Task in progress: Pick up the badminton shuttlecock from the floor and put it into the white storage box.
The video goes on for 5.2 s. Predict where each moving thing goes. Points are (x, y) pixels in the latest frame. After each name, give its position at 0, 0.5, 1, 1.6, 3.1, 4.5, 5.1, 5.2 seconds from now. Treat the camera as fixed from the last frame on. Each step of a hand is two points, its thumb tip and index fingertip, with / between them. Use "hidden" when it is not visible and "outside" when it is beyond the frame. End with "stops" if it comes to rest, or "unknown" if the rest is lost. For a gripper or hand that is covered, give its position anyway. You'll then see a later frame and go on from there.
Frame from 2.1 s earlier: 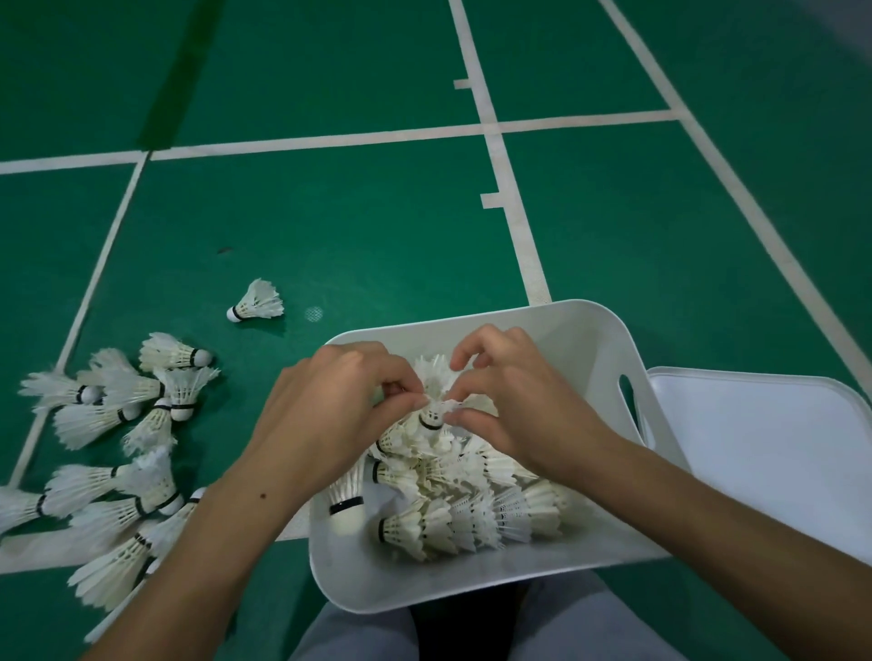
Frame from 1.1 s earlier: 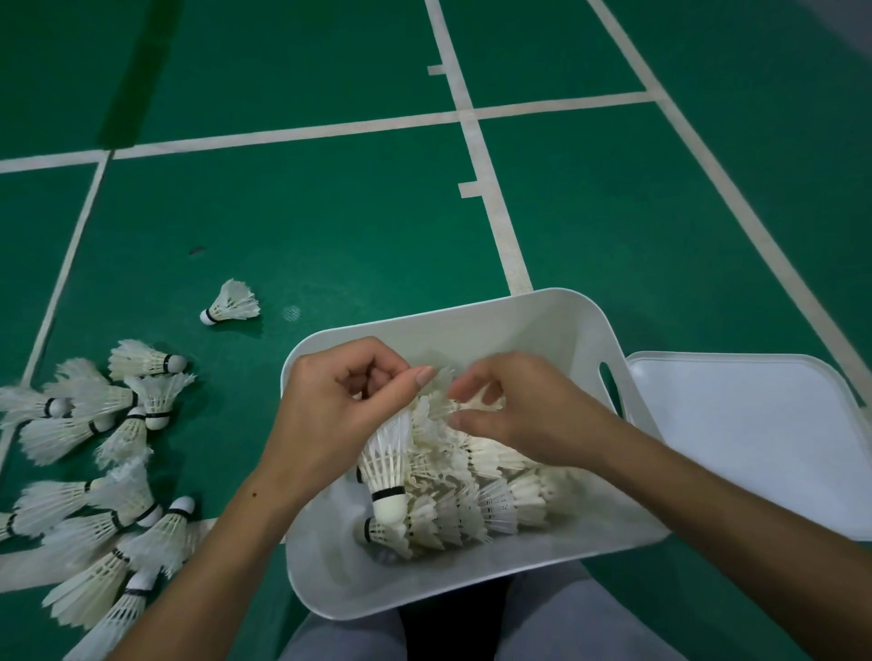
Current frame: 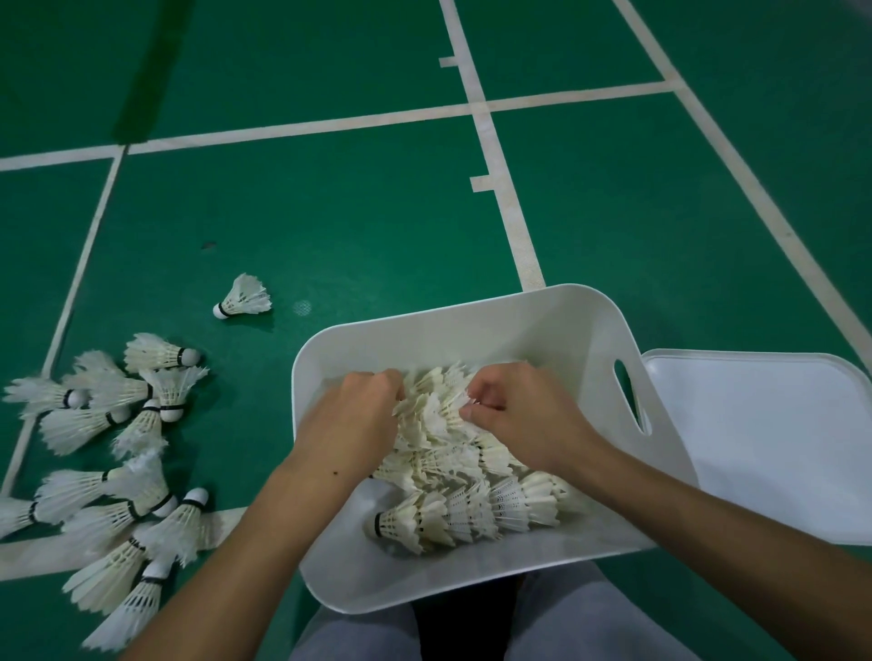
white feather shuttlecock: (177, 527) (177, 527) (148, 548) (121, 569) (332, 328) hidden hidden hidden
white feather shuttlecock: (132, 609) (132, 609) (115, 617) (100, 625) (190, 489) (426, 441) (461, 424) (464, 419)
white feather shuttlecock: hidden hidden (200, 608) (200, 608) (283, 475) hidden (449, 483) (447, 470)
left hand: (378, 408)/(397, 391) (416, 399)/(409, 387) (208, 447)/(209, 450) (137, 622)/(115, 616) (256, 493)/(229, 446) (461, 457)/(440, 457) (478, 460)/(431, 485) (476, 475)/(460, 461)
right hand: (460, 408)/(469, 405) (461, 434)/(495, 437) (270, 419)/(297, 403) (189, 556)/(164, 561) (342, 334)/(361, 320) (479, 508)/(425, 442) (478, 459)/(472, 451) (488, 439)/(483, 439)

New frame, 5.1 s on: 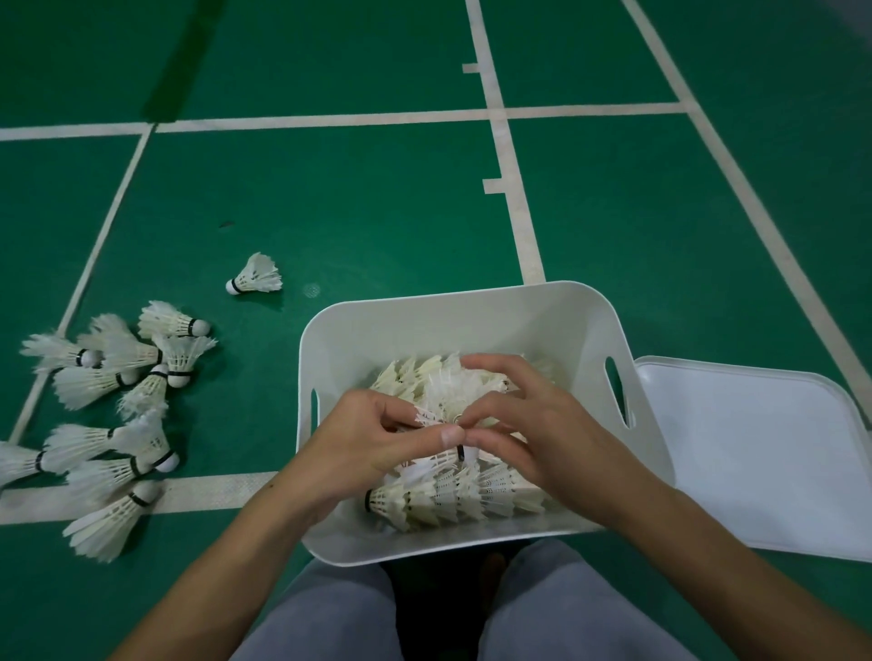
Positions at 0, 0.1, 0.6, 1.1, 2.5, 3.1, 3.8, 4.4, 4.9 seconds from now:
white feather shuttlecock: (454, 395) (457, 392) (534, 377) (494, 400) hidden hidden hidden hidden hidden
white feather shuttlecock: (439, 455) (437, 443) (441, 455) (445, 446) (556, 374) (510, 385) hidden hidden hidden
white feather shuttlecock: (172, 322) (172, 322) (172, 322) (172, 322) (172, 322) (172, 322) (172, 322) (172, 322) (203, 318)
white feather shuttlecock: (181, 356) (181, 356) (181, 356) (181, 356) (181, 356) (181, 356) (181, 356) (181, 356) (206, 354)
left hand: (468, 432)/(421, 457) (465, 447)/(451, 436) (448, 453)/(473, 392) (449, 446)/(469, 395) (519, 417)/(502, 364) (500, 402)/(489, 363) (400, 354)/(397, 354) (168, 385)/(157, 371) (209, 346)/(189, 330)
right hand: (468, 432)/(462, 428) (478, 416)/(473, 417) (559, 370)/(561, 390) (511, 398)/(515, 418) (567, 372)/(567, 388) (526, 387)/(520, 387) (462, 364)/(462, 364) (250, 302)/(262, 302) (259, 293)/(236, 289)

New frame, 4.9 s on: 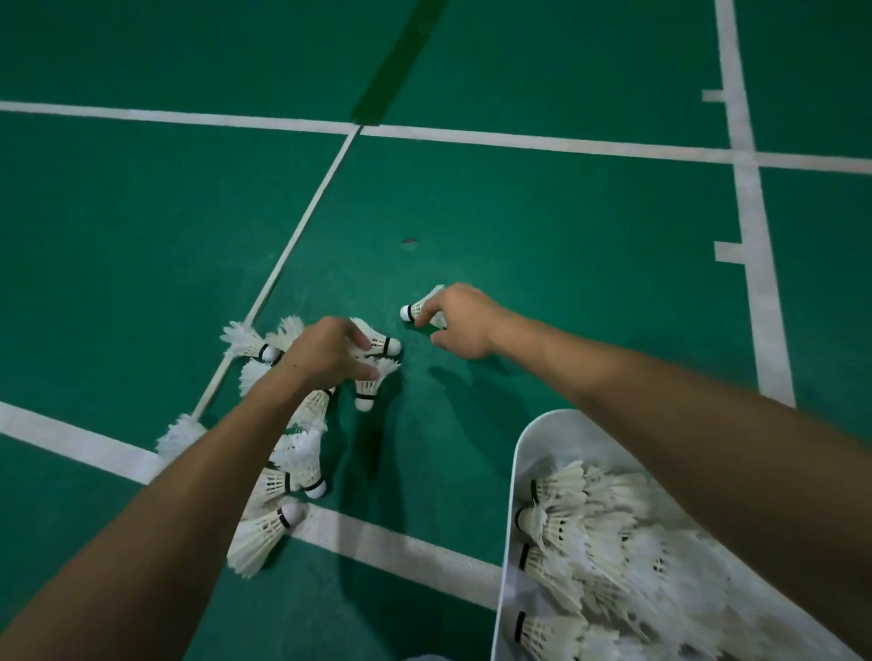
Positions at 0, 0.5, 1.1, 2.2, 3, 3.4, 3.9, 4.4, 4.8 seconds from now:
white feather shuttlecock: (425, 308) (466, 291) outside (588, 641) outside hidden hidden hidden hidden
white feather shuttlecock: (373, 339) (412, 307) (685, 551) (610, 505) (599, 600) (625, 552) (629, 540) (629, 641) outside
white feather shuttlecock: (371, 382) (419, 356) (649, 626) (592, 578) (652, 565) (586, 636) (566, 608) hidden hidden
left hand: (378, 376)/(361, 352) (424, 343)/(394, 345) (687, 633)/(624, 616) (617, 583)/(571, 569) (604, 633)/(587, 609) (614, 611)/(595, 581) (610, 592)/(598, 573) outside/(653, 660) (580, 616)/(606, 595)
right hand: (439, 334)/(416, 322) (485, 305)/(487, 291) outside (581, 604)/(620, 651) (694, 605)/(683, 570) outside (578, 655)/outside outside/(664, 654) outside

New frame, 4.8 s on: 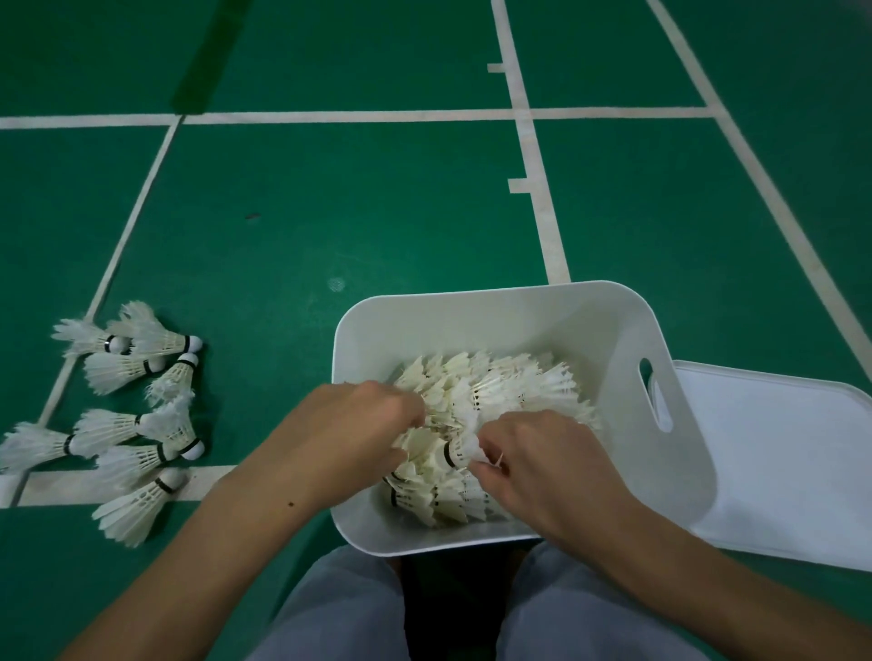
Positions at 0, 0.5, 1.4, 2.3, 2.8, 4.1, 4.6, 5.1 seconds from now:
white feather shuttlecock: (466, 447) (436, 451) hidden hidden hidden hidden hidden hidden
white feather shuttlecock: (173, 428) (173, 428) hidden (172, 410) (313, 352) (449, 456) hidden hidden
white feather shuttlecock: (132, 463) (132, 463) hidden (133, 428) (237, 348) (446, 396) (482, 397) (520, 438)
white feather shuttlecock: (138, 507) (138, 507) hidden (145, 459) (243, 419) hidden (449, 432) (438, 424)
left hand: (406, 440)/(425, 422) (410, 459)/(431, 437) (203, 392)/(197, 396) (144, 443)/(140, 452) (261, 388)/(251, 397) (415, 409)/(407, 414) (469, 404)/(464, 396) (403, 452)/(425, 423)
right hand: (470, 458)/(505, 467) (444, 472)/(474, 475) (240, 342)/(246, 339) (185, 398)/(194, 402) (329, 341)/(341, 333) (457, 443)/(472, 467) (498, 434)/(495, 387) (534, 432)/(580, 473)

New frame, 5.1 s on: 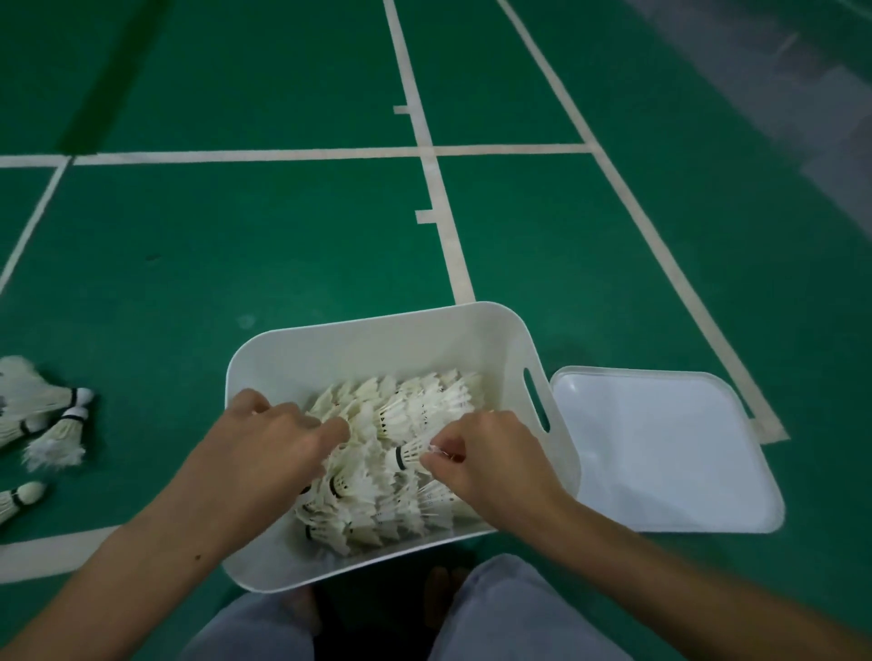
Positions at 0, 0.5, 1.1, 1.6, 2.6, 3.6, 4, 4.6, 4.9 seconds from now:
white feather shuttlecock: (413, 454) (368, 476) hidden hidden hidden hidden hidden hidden hidden
white feather shuttlecock: (331, 451) (325, 446) (373, 417) (440, 448) hidden hidden hidden hidden hidden
white feather shuttlecock: (16, 500) (16, 500) (16, 500) (16, 500) (16, 500) (6, 497) (50, 472) (36, 516) (208, 506)
white feather shuttlecock: (16, 428) (16, 428) (16, 428) (16, 428) (16, 428) (16, 428) outside (17, 406) (265, 384)
white feather shuttlecock: (48, 395) (48, 395) (48, 395) (48, 395) (48, 395) (48, 395) (42, 396) (121, 377) (369, 394)
left hand: (304, 483)/(324, 451) (338, 465)/(329, 424) (362, 447)/(364, 438) (343, 485)/(348, 436) (324, 418)/(311, 416) outside outside outside (217, 408)/(203, 410)
right hand: (427, 447)/(467, 480) (384, 478)/(392, 489) (386, 451)/(383, 432) (458, 460)/(486, 478) (379, 408)/(405, 408) (74, 419)/(31, 432) (91, 407)/(64, 413) (70, 407)/(106, 385) (338, 395)/(353, 373)

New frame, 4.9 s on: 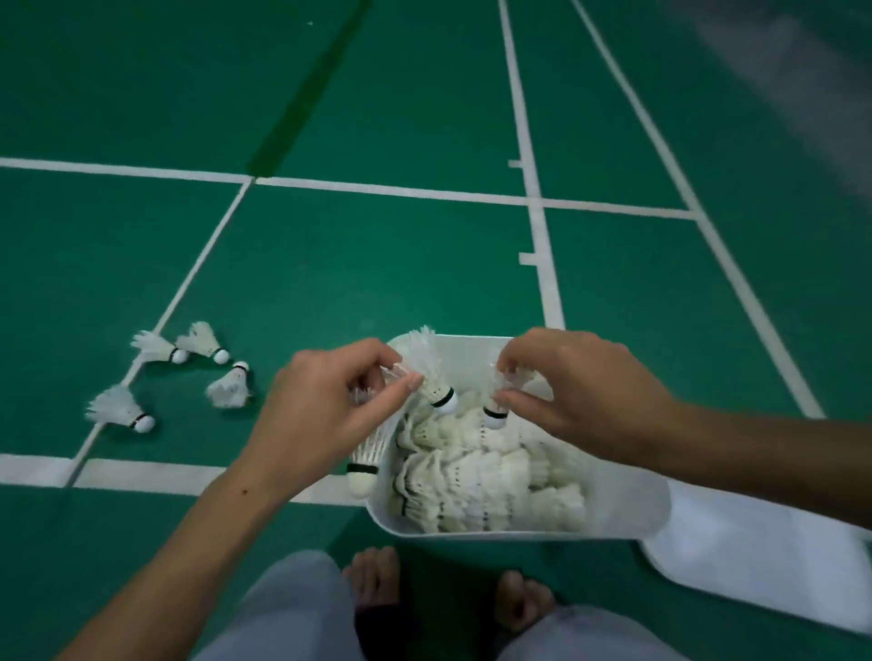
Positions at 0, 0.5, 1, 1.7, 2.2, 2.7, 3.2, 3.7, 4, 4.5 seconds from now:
white feather shuttlecock: (365, 457) (416, 508) (439, 471) (462, 481) (438, 489) (442, 480) (526, 434) (593, 438) (602, 439) (563, 456)
white feather shuttlecock: (428, 371) (478, 454) (499, 428) (574, 438) (556, 459) (533, 469) hidden hidden hidden hidden
white feather shuttlecock: (501, 395) (560, 477) (513, 481) hidden hidden hidden hidden hidden hidden hidden
left hand: (417, 377)/(401, 377) (483, 456)/(465, 444) (507, 424)/(491, 418) (542, 439)/(551, 415) (526, 458)/(545, 448) (532, 456)/(527, 428) (574, 432)/(557, 399) (564, 466)/(575, 444) (557, 475)/(576, 442) (550, 460)/(563, 436)
right hand: (494, 386)/(503, 374) (567, 469)/(576, 488) (530, 479)/(544, 489) (584, 451)/(596, 452) (555, 458)/(574, 477) (540, 476)/(548, 483) (534, 454)/(537, 415) (603, 446)/(608, 446) (613, 482)/(623, 479) (578, 455)/(585, 474)

